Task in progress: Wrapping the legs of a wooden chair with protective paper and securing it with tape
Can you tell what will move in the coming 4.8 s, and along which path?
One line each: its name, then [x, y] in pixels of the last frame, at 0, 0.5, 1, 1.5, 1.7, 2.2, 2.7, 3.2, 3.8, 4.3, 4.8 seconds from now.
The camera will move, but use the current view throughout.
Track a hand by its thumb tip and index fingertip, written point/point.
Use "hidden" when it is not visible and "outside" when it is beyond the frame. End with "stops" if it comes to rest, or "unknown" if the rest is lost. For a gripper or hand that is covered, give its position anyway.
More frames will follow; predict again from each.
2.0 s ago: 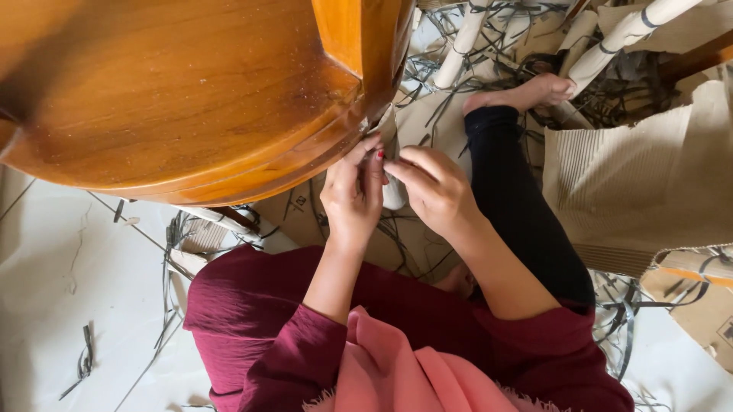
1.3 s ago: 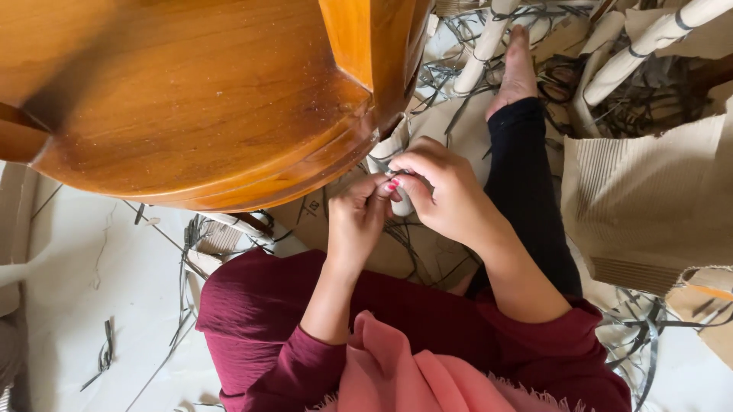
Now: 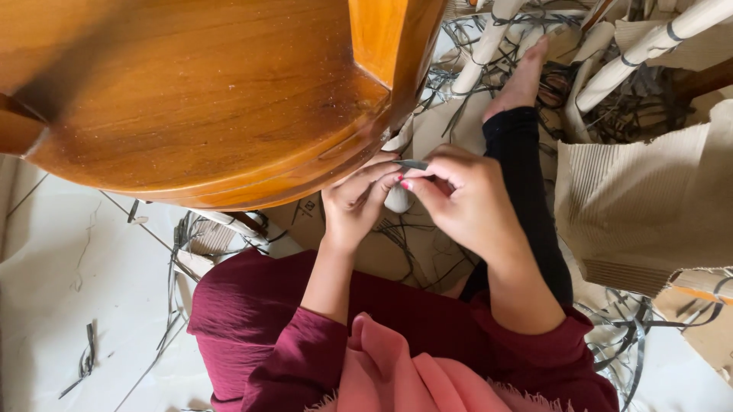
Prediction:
dark grey plastic tie strip: [407, 164] [387, 173] [385, 159] [378, 162] [382, 160] [384, 164] [393, 161] stops
dark grey plastic tie strip: hidden hidden hidden hidden hidden hidden hidden hidden [397, 225] [384, 232] [445, 195]
left hand: [404, 176]/[400, 167] [387, 164]/[397, 166] [372, 158]/[373, 172] [383, 174]/[365, 168] [377, 173]/[347, 169] [386, 165]/[374, 155] [364, 156]/[339, 137] [365, 247]/[367, 239] [394, 252]/[393, 241] [369, 219]/[375, 227] [359, 220]/[359, 210]
right hand: [408, 176]/[407, 174] [400, 163]/[399, 163] [405, 157]/[386, 161] [404, 155]/[382, 157] [403, 154]/[391, 159] [393, 164]/[391, 163] [413, 148]/[416, 155] [422, 244]/[420, 234] [402, 228]/[405, 223] [396, 241]/[394, 237] [477, 198]/[474, 191]

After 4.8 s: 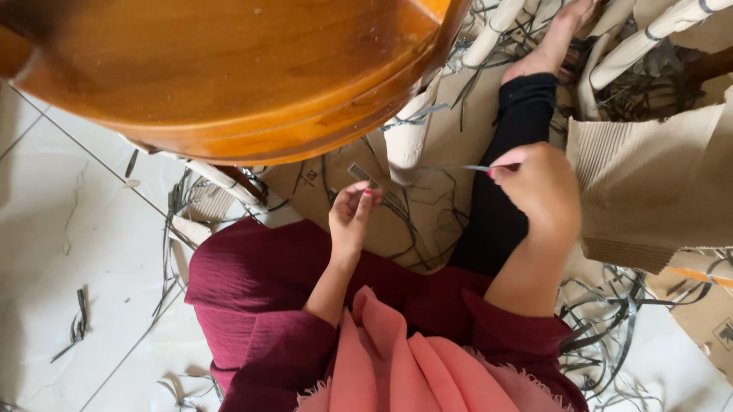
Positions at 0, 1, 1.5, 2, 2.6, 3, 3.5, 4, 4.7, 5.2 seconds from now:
dark grey plastic tie strip: [458, 168] [485, 121] [484, 116] [428, 127] [387, 158] [420, 167] [432, 169] [409, 169] [404, 178] [397, 182]
left hand: [367, 191]/[368, 181] [369, 169]/[376, 161] [369, 166]/[336, 145] [366, 161]/[375, 159] [383, 172]/[381, 167] [412, 184]/[409, 183] [420, 176]/[433, 171] [414, 172]/[410, 163] [387, 171]/[376, 150] [384, 178]/[391, 175]
right hand: [492, 173]/[489, 165] [427, 115]/[427, 120] [428, 112]/[416, 120] [426, 117]/[416, 122] [428, 120]/[423, 130] [435, 155]/[432, 152] [418, 190]/[417, 186] [422, 175]/[418, 178] [420, 185]/[410, 182] [407, 182]/[405, 181]

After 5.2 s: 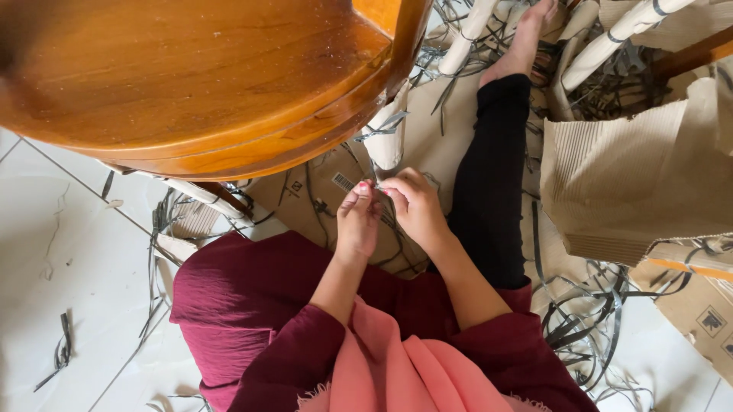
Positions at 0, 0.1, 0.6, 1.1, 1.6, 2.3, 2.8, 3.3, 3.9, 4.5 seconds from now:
dark grey plastic tie strip: [377, 185] [373, 187] [375, 178] [392, 161] [382, 166] [388, 165] [386, 176] [388, 168] stops
left hand: [364, 182]/[371, 180] [358, 185]/[364, 182] [359, 173]/[361, 169] [343, 163]/[336, 159] [352, 174]/[358, 164] [385, 166]/[384, 169] [387, 166]/[388, 169] [382, 166]/[382, 173] [376, 181]/[380, 158] [387, 176]/[363, 154]
right hand: [385, 185]/[384, 185] [386, 182]/[387, 182] [386, 185]/[388, 195] [404, 157]/[412, 169] [393, 154]/[403, 163] [399, 159]/[411, 165] [379, 177]/[387, 182] [397, 162]/[397, 161] [396, 165]/[394, 162] [393, 165]/[389, 165]

